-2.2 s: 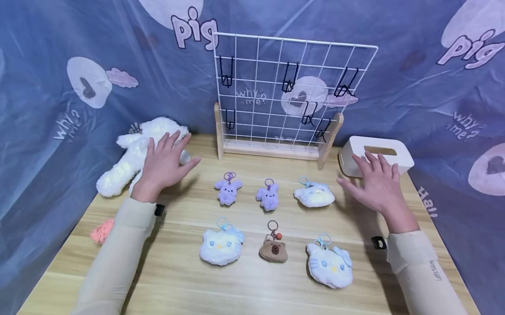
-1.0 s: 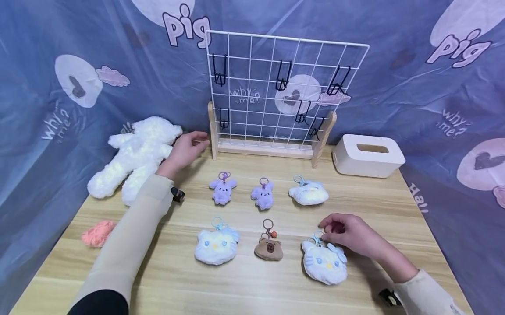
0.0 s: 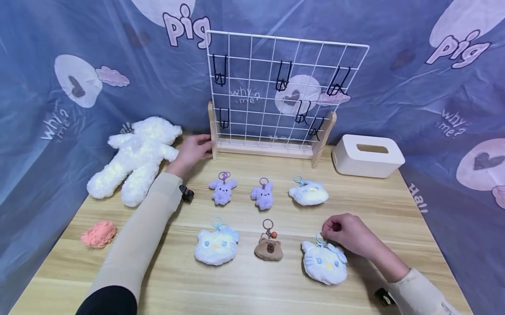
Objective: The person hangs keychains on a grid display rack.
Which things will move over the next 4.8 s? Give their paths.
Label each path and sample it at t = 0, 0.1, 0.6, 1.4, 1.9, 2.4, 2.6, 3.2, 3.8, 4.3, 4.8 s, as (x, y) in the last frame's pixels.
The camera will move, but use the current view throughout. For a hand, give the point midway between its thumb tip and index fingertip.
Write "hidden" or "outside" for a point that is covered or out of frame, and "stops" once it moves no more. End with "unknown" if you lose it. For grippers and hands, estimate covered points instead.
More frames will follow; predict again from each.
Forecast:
white plush cat-face keychain: (324, 262) (324, 262) (325, 258) (324, 256) (324, 250) (323, 246) (323, 238) (333, 201) (330, 182) (338, 174) (335, 171)
right hand: (329, 237) (330, 237) (334, 229) (333, 225) (336, 223) (338, 220) (340, 216) (356, 180) (355, 161) (361, 152) (359, 150)

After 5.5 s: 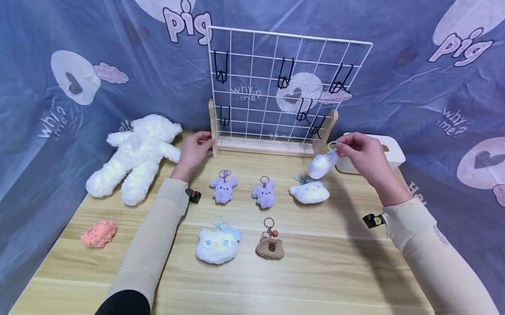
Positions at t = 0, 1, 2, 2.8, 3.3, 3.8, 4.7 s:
white plush cat-face keychain: (322, 165) (312, 158) stops
right hand: (344, 143) (330, 139) (328, 133) (328, 142) (311, 160) (294, 188) (277, 219)

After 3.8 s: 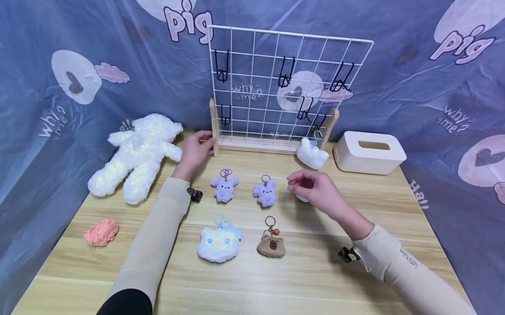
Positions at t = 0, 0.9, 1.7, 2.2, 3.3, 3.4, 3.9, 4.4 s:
brown plush capybara keychain: (271, 247) (271, 247) (271, 246) (271, 246) (271, 241) (272, 240) (270, 233) (270, 226)
right hand: (295, 186) (278, 218) (275, 224) (276, 223) (277, 220) (278, 219) (279, 217) (280, 212)

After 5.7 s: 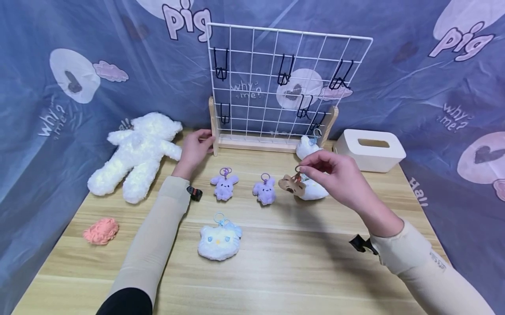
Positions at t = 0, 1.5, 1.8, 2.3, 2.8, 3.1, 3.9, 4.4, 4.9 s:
brown plush capybara keychain: (292, 186) (303, 142) (301, 140) (297, 136) (296, 133) stops
right hand: (306, 169) (322, 121) (320, 119) (315, 116) (315, 114) (313, 113) (320, 111) (286, 140) (242, 181)

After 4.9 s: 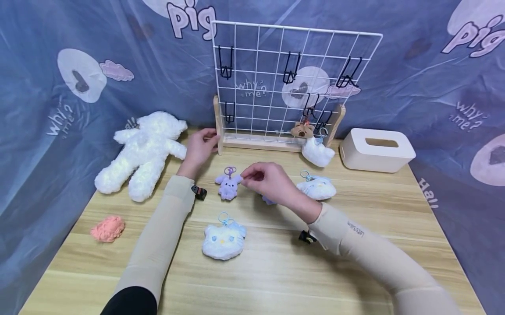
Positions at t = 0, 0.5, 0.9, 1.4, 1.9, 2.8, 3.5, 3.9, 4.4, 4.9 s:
white plush cat-face keychain: (223, 241) (223, 241) (223, 241) (223, 241) (223, 242) (223, 241) (223, 224) (224, 219) (224, 210) (224, 201)
right hand: (247, 180) (231, 203) (225, 215) (225, 220) (226, 220) (226, 211) (225, 200) (226, 194) (227, 190) (224, 186)

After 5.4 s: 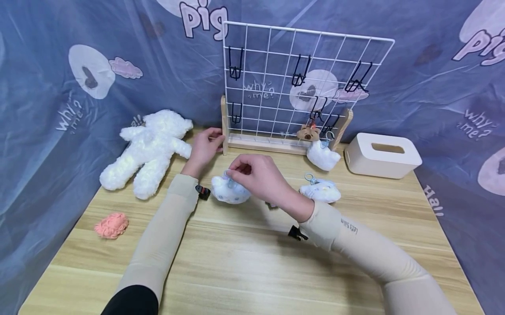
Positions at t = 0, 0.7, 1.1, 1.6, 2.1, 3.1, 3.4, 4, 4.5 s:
white plush cat-face keychain: (230, 189) (234, 173) (236, 164) (235, 152) (235, 148) stops
right hand: (232, 174) (239, 154) (242, 142) (242, 129) (243, 125) (243, 122) (243, 120) (243, 117) (247, 119)

